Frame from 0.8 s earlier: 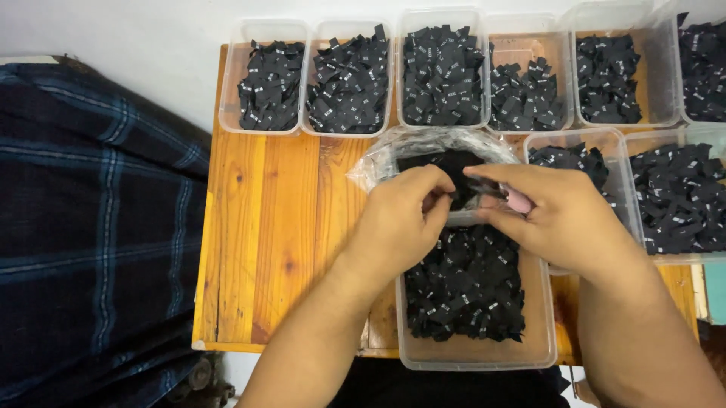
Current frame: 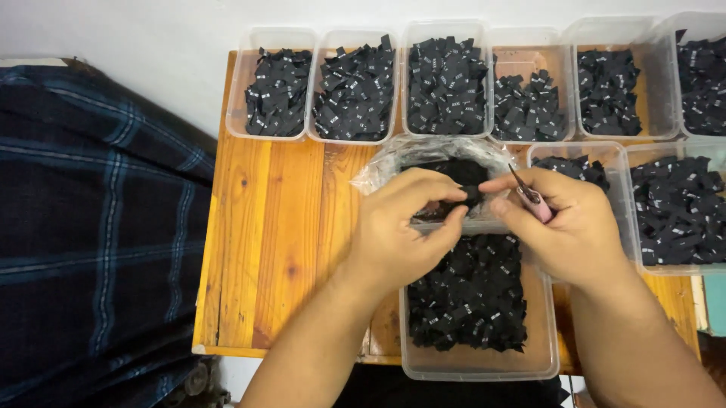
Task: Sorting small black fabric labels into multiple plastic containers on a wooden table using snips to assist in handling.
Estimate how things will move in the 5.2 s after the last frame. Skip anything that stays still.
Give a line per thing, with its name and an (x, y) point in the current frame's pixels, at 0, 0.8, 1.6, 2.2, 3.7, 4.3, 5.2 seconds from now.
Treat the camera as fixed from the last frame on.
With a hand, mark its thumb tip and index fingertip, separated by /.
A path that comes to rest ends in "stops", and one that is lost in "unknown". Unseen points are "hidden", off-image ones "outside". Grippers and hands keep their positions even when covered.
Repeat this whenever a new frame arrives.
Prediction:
pink-handled thread snips: (531, 198) (557, 181) (549, 190) (540, 199) (549, 195) (552, 187) (555, 178)
small black fabric label: (472, 194) (504, 182) (482, 195) (483, 204) hidden hidden hidden
left hand: (460, 204)/(465, 197) (435, 174)/(436, 145) (470, 201)/(472, 199) (473, 207)/(475, 207) (407, 141)/(413, 131) (465, 164)/(481, 152) (440, 254)/(430, 266)
right hand: (495, 206)/(488, 189) (513, 185)/(517, 189) (502, 197)/(496, 193) (494, 203)/(492, 202) (508, 188)/(504, 189) (529, 165)/(515, 169) (528, 166)/(512, 170)

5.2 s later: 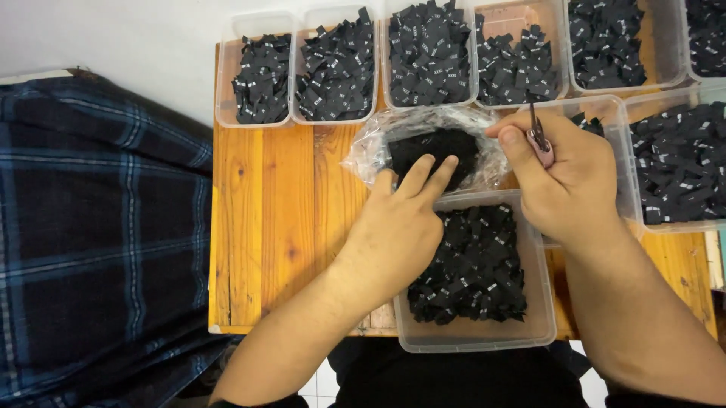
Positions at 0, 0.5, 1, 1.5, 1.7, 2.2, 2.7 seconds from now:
pink-handled thread snips: (539, 138) (533, 162) (541, 173) (552, 153) (546, 151) (546, 159) (551, 151)
small black fabric label: hidden hidden (470, 185) (451, 161) (375, 101) hidden hidden
left hand: (430, 226)/(421, 239) (439, 227)/(437, 233) (451, 194)/(459, 182) (432, 167)/(436, 151) (357, 105)/(364, 97) (388, 157)/(407, 152) (437, 232)/(442, 257)
right hand: (508, 129)/(495, 134) (485, 174)/(475, 172) (486, 180)/(490, 180) (502, 151)/(490, 155) (501, 151)/(490, 153) (495, 150)/(487, 152) (503, 143)/(494, 146)

